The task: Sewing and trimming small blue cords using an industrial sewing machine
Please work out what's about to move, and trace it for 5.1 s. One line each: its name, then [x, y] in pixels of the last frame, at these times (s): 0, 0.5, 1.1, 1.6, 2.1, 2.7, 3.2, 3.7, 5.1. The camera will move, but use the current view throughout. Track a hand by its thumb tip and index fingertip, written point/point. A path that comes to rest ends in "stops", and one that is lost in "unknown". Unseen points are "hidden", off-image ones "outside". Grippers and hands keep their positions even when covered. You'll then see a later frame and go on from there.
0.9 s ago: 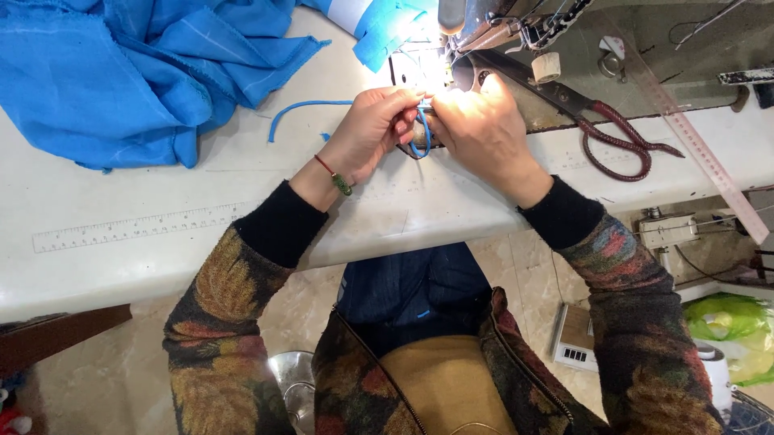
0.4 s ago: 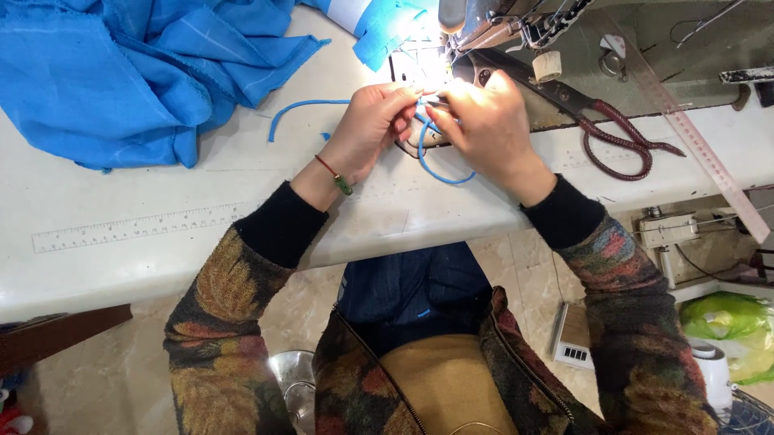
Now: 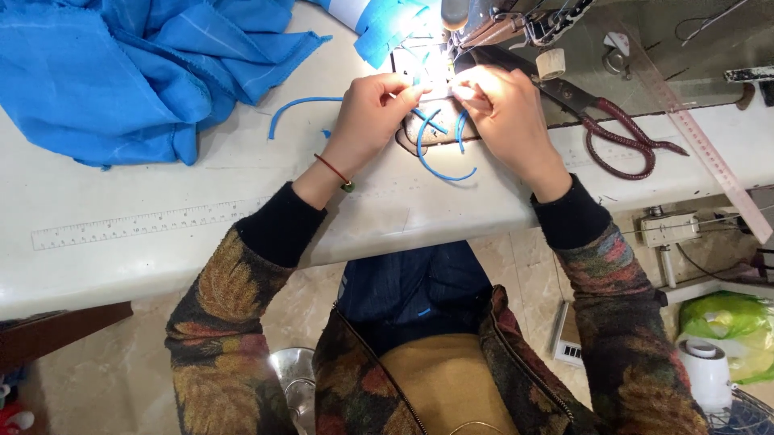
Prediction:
curved blue cord: [426, 160] [420, 155] [492, 102] [499, 126] [453, 161] [421, 172] [443, 207] [440, 197] [430, 113]
short blue cord: hidden [424, 83] [432, 96] [419, 109] [423, 121] [423, 121] [423, 121] [423, 121] hidden
small metal thread snips: hidden hidden [561, 152] [564, 171] [503, 207] [501, 234] [501, 176] [497, 179] [492, 123]
left hand: [423, 90]/[393, 109] [424, 100]/[391, 120] [424, 108]/[423, 112] [406, 98]/[415, 91] [441, 148]/[455, 140] [406, 154]/[416, 145] [445, 189]/[458, 184] [444, 188]/[451, 177] [438, 83]/[447, 83]
right hand: [470, 90]/[467, 101] [447, 113]/[454, 116] [529, 125]/[538, 129] [534, 143]/[542, 149] [467, 179]/[475, 183] [471, 221]/[473, 211] [456, 174]/[456, 169] [449, 178]/[452, 170] [479, 128]/[483, 101]

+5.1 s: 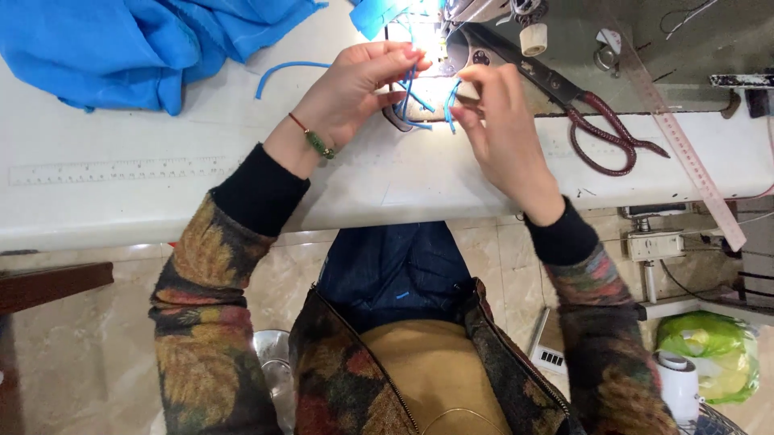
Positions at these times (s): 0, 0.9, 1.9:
curved blue cord: [409, 85] [408, 80] [391, 45]
small metal thread snips: [469, 100] [404, 73] [394, 98]
left hand: [418, 53]/[428, 56] [409, 43]/[411, 41] [385, 22]/[394, 23]
right hand: [455, 103]/[463, 78] [415, 60]/[428, 75] [398, 127]/[395, 116]

